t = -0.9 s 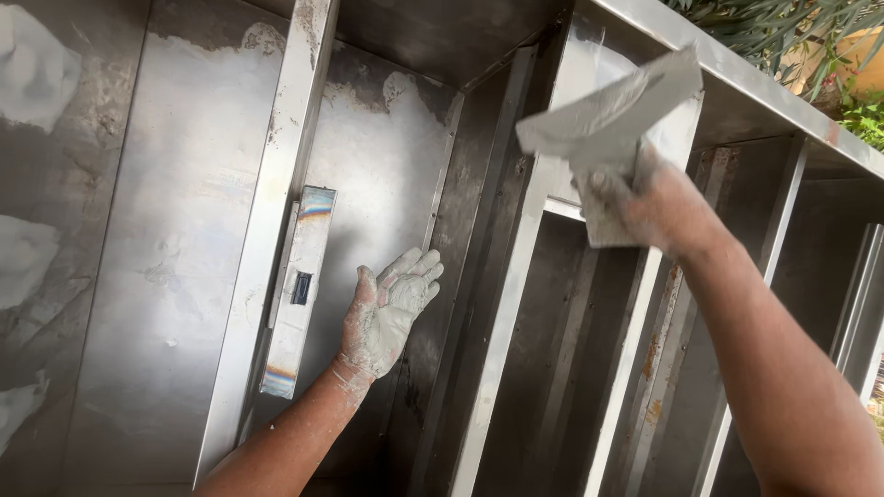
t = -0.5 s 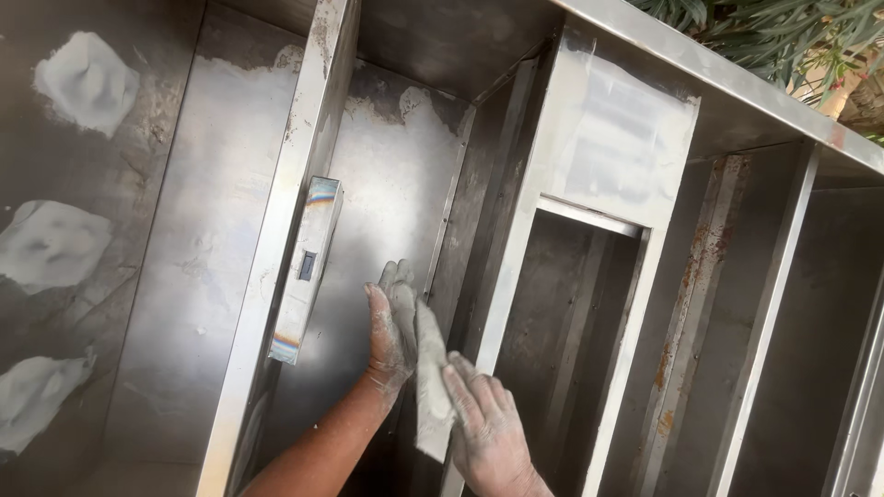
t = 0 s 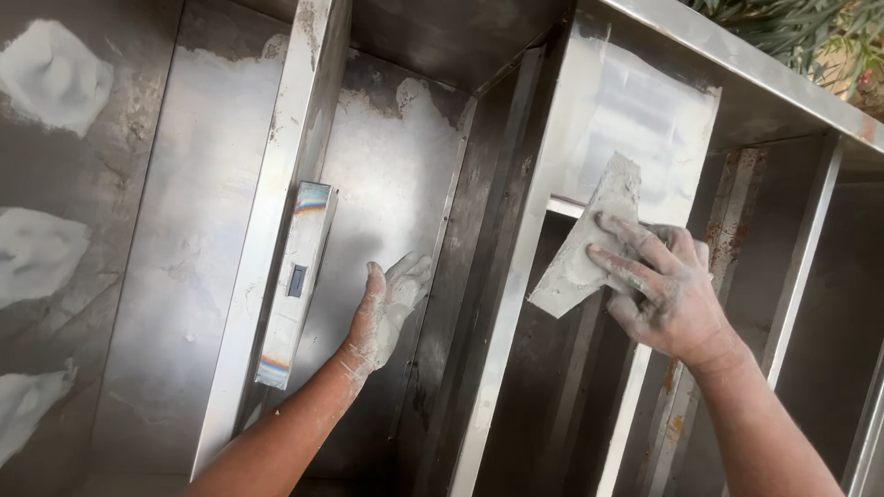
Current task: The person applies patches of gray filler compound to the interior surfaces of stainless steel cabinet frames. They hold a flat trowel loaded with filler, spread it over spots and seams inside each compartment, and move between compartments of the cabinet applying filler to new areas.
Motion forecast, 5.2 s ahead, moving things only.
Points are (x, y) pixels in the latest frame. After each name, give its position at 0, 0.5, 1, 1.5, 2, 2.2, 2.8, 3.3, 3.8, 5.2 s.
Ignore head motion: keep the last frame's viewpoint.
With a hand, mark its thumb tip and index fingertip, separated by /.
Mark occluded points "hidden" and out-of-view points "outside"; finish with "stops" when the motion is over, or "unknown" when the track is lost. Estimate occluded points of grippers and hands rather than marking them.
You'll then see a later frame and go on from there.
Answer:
flat filler-coated trowel: (597, 243) (573, 179) (595, 160) (616, 146) (628, 145) (598, 115) (579, 192) (601, 133) (665, 92) (625, 173)
left hand: (373, 270)/(422, 258) (378, 277)/(432, 267) (376, 269)/(430, 259) (371, 258)/(430, 245) (369, 258)/(431, 242) (370, 261)/(432, 247) (375, 266)/(434, 254) (370, 268)/(448, 256) (368, 262)/(451, 252) (251, 476)/(328, 448)
right hand: (618, 301)/(598, 252) (591, 229)/(558, 190) (616, 213)/(582, 175) (641, 189)/(602, 157) (658, 187)/(616, 154) (623, 157)/(581, 129) (601, 240)/(567, 204) (629, 184)/(591, 154) (670, 129)/(656, 100) (597, 195)/(612, 174)

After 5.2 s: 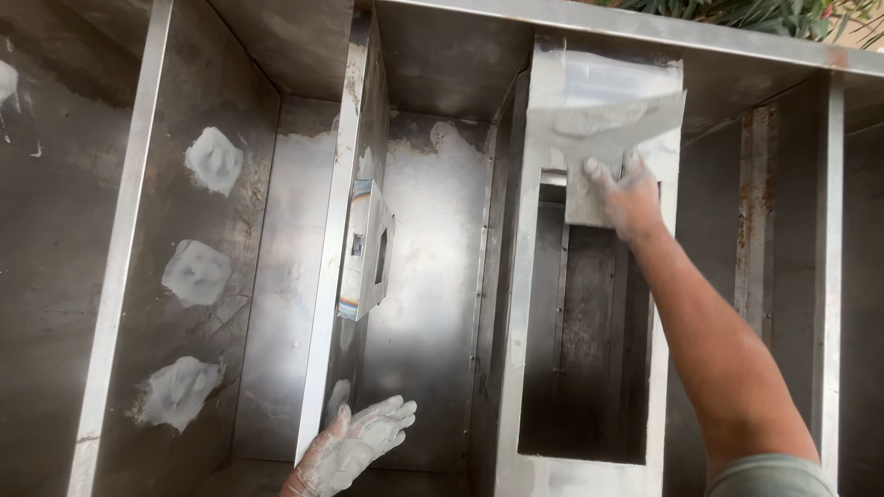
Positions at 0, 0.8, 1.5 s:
flat filler-coated trowel: (606, 144) (547, 465) outside
left hand: (344, 410)/(401, 403) (343, 432)/(412, 391) outside
right hand: (584, 165)/(599, 148) outside/(521, 459) outside

